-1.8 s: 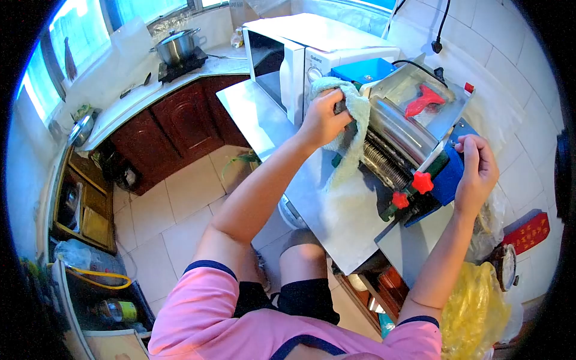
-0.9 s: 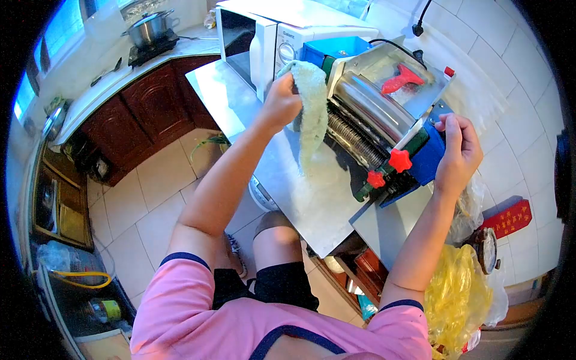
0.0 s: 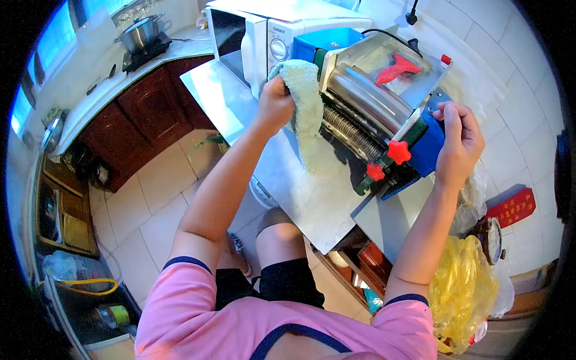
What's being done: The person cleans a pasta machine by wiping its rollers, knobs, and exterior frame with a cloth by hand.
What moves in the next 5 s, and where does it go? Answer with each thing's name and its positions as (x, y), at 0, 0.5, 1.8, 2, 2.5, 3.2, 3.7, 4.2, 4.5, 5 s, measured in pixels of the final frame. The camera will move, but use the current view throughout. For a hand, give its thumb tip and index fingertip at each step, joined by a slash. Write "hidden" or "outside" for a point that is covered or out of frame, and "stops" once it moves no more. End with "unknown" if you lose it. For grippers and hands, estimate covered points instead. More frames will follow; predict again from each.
light green cloth: (305, 99) (305, 98) (318, 89) stops

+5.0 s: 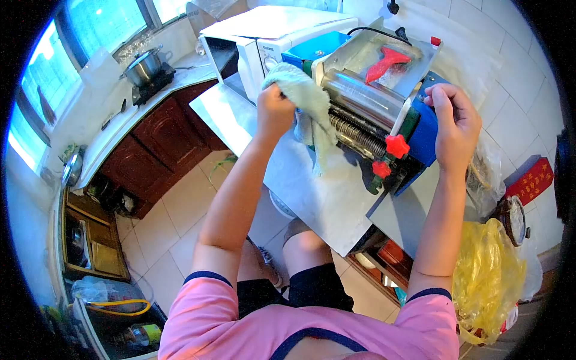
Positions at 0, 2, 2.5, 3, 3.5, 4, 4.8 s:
light green cloth: (309, 99) (291, 103) (293, 105) (294, 99) (302, 88) (302, 106) (307, 91)

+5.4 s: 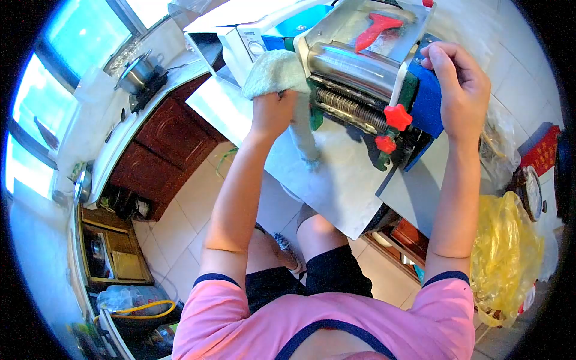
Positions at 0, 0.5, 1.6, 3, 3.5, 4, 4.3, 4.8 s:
light green cloth: (288, 79) (287, 77) (293, 78) (300, 73) (298, 75) (297, 73) (291, 81) (288, 82)
right hand: (434, 50)/(427, 52) (434, 50)/(427, 53) (435, 51)/(427, 51) (435, 49)/(427, 50) (452, 45)/(437, 36) (464, 46)/(447, 27) (469, 48)/(453, 25) (464, 45)/(450, 23)

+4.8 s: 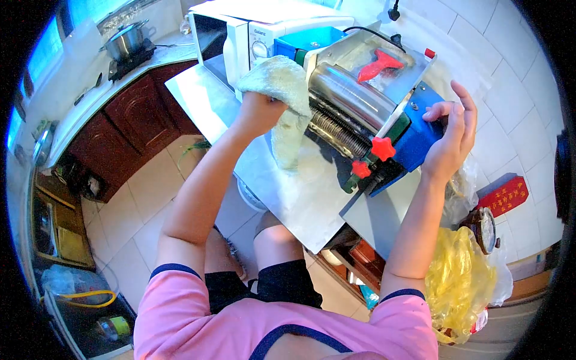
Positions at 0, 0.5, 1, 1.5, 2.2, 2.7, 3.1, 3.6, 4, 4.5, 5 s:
light green cloth: (286, 92) (283, 94) (248, 122) (271, 89) (278, 98) (264, 104) (289, 81) (295, 94) (292, 96) stops
left hand: (291, 94)/(292, 76) (283, 98)/(285, 78) (252, 118)/(247, 102) (295, 94)/(292, 76) (282, 95)/(282, 76) (271, 106)/(269, 89) (294, 83)/(295, 70) (296, 83)/(296, 68) (298, 82)/(297, 69) (299, 84)/(296, 69) (293, 80)/(295, 71)
right hand: (459, 105)/(452, 84) (455, 105)/(450, 84) (445, 102)/(447, 83) (444, 102)/(446, 84) (440, 103)/(438, 87) (421, 100)/(424, 86) (425, 93)/(418, 91) stops

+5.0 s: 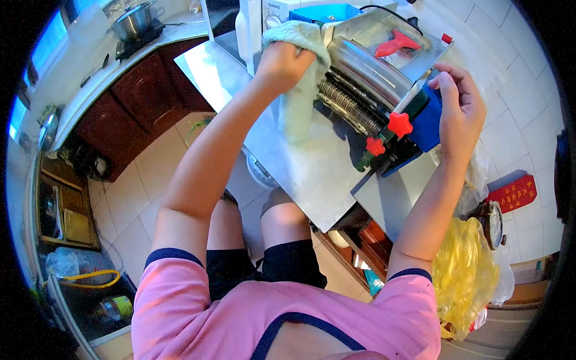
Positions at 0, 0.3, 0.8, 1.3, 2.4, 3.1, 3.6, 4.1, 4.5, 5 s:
light green cloth: (306, 72) (303, 74) (300, 72) (309, 70) (299, 77) (289, 78) (275, 88) (278, 70) (284, 74) (292, 74)
left hand: (309, 53)/(310, 44) (302, 56)/(302, 43) (300, 56)/(304, 45) (309, 52)/(305, 40) (297, 57)/(300, 44) (293, 64)/(295, 48) (273, 77)/(278, 68) (285, 61)/(287, 46) (289, 63)/(293, 52) (293, 57)/(298, 48)

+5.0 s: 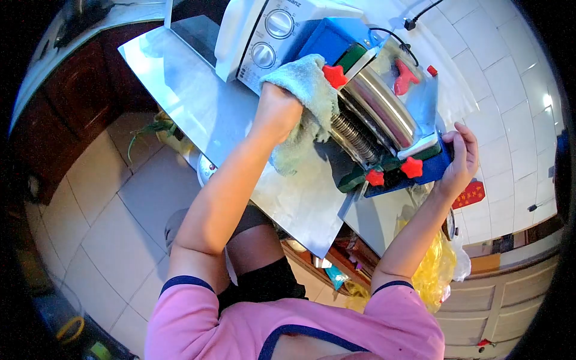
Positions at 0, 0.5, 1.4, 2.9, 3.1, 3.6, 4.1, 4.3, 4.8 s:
light green cloth: (308, 97) (325, 88) (330, 96) (331, 105) (327, 102) (324, 108) (319, 90) (317, 99) (327, 98)
left hand: (316, 79)/(320, 66) (326, 89)/(328, 69) (332, 61)/(335, 55) (338, 57)/(340, 57) (319, 76)/(327, 68) (326, 93)/(329, 77) (327, 90)/(332, 72) (319, 93)/(319, 70) (329, 80)/(324, 67)

